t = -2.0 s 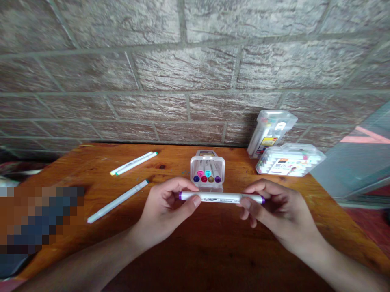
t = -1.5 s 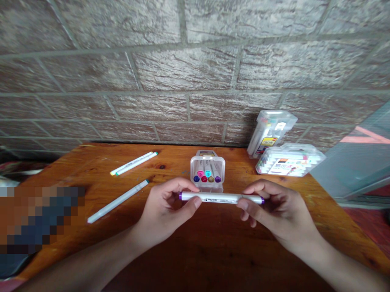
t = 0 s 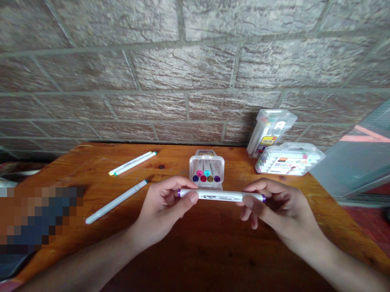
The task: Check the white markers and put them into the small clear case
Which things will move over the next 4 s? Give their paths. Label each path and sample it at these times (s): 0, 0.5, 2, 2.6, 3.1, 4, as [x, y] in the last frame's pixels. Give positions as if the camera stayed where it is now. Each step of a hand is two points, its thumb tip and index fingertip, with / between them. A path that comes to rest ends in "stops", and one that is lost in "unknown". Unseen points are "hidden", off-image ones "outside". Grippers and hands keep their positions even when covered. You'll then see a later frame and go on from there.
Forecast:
white marker with purple ends: [221, 195] [220, 189] [220, 184] [220, 184] [220, 184] [212, 195]
left hand: [199, 193]/[198, 193] [191, 184]/[197, 182] [181, 179]/[194, 174] [180, 178]/[194, 173] [180, 178]/[194, 173] [190, 186]/[193, 177]
right hand: [242, 196]/[243, 197] [249, 190]/[244, 190] [262, 183]/[249, 177] [262, 183]/[249, 177] [261, 183]/[249, 176] [230, 212]/[229, 206]

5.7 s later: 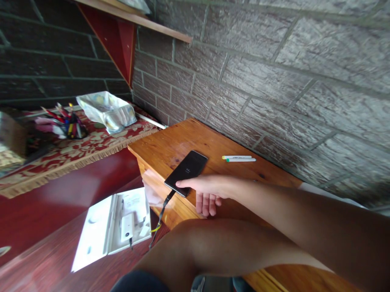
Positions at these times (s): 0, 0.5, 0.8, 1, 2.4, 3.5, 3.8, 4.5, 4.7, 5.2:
right hand: [176, 183]/[193, 215] [185, 158]/[203, 200] unknown

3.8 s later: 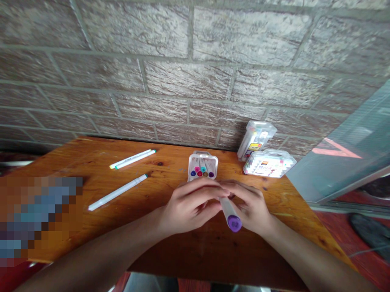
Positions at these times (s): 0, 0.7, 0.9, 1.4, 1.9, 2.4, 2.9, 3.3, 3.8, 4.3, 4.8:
white marker with purple ends: [227, 208] [227, 208] [227, 208] [227, 209] [227, 209] [227, 209] [228, 209] [231, 205] [232, 204] [219, 192] [208, 180]
left hand: [223, 205]/[231, 197] [223, 205]/[230, 197] [222, 204]/[231, 196] [223, 204]/[232, 196] [222, 205]/[229, 197] [223, 204]/[232, 197] [224, 205]/[232, 197] [225, 203]/[229, 194] [224, 202]/[229, 194] [221, 199]/[223, 191] [209, 183]/[211, 175]
right hand: [221, 197]/[214, 189] [220, 197]/[215, 190] [220, 198]/[215, 189] [220, 198]/[215, 190] [220, 199]/[215, 190] [220, 199]/[215, 190] [221, 199]/[214, 190] [221, 197]/[215, 192] [221, 198]/[216, 192] [219, 198]/[216, 192] [225, 193]/[222, 188]

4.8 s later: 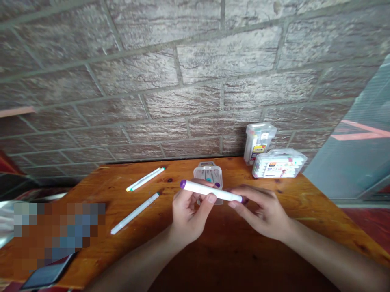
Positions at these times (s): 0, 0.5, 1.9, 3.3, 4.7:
white marker with purple ends: [213, 192] [239, 185] [235, 216] [237, 228] [239, 229]
left hand: [213, 196]/[213, 187] [221, 195]/[218, 191] [236, 216]/[233, 214] [232, 214]/[229, 214] [233, 215]/[229, 215]
right hand: [232, 203]/[228, 198] [255, 179]/[257, 186] [233, 219]/[227, 212] [232, 225]/[227, 213] [231, 229]/[227, 213]

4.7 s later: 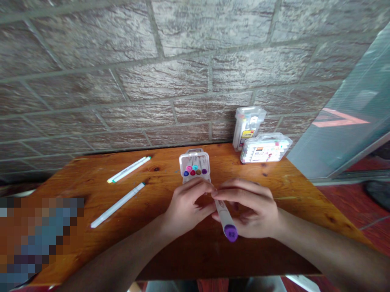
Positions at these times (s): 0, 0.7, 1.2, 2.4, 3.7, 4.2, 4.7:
white marker with purple ends: [224, 213] [221, 222] [227, 215] [236, 196] [198, 167] stops
left hand: [219, 200]/[215, 200] [218, 197]/[219, 196] [216, 194]/[219, 195] [216, 192]/[213, 192] [174, 154]/[182, 156] stops
right hand: [216, 214]/[212, 199] [217, 219]/[218, 200] [224, 237]/[225, 214] [267, 208]/[261, 203] [203, 171]/[200, 169] [201, 170]/[199, 169] [199, 170]/[204, 171]

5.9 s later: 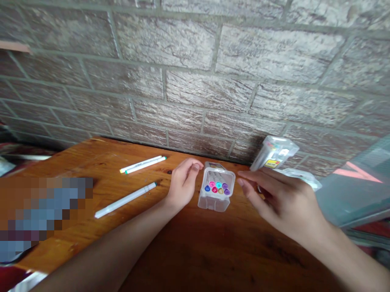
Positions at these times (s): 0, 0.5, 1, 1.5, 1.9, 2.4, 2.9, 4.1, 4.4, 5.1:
white marker with green ends: [146, 165] [146, 165] [146, 165] [152, 162] [155, 165] [160, 165] [260, 209] [249, 208] [246, 204] [246, 205]
left hand: [198, 163]/[203, 170] [200, 167]/[200, 172] [162, 162]/[161, 157] [149, 167]/[149, 160] [153, 171]/[154, 166] [158, 166]/[153, 172] [229, 202]/[231, 197] [211, 199]/[214, 201] [209, 194]/[212, 196] [214, 201]/[218, 198]
right hand: [247, 182]/[240, 180] [238, 195]/[254, 216] [243, 195]/[260, 213] [243, 196]/[261, 213] [243, 197]/[261, 213] [243, 197]/[262, 215] [282, 200]/[259, 183] [258, 200]/[253, 206] [256, 202]/[251, 202] [254, 203]/[247, 200]

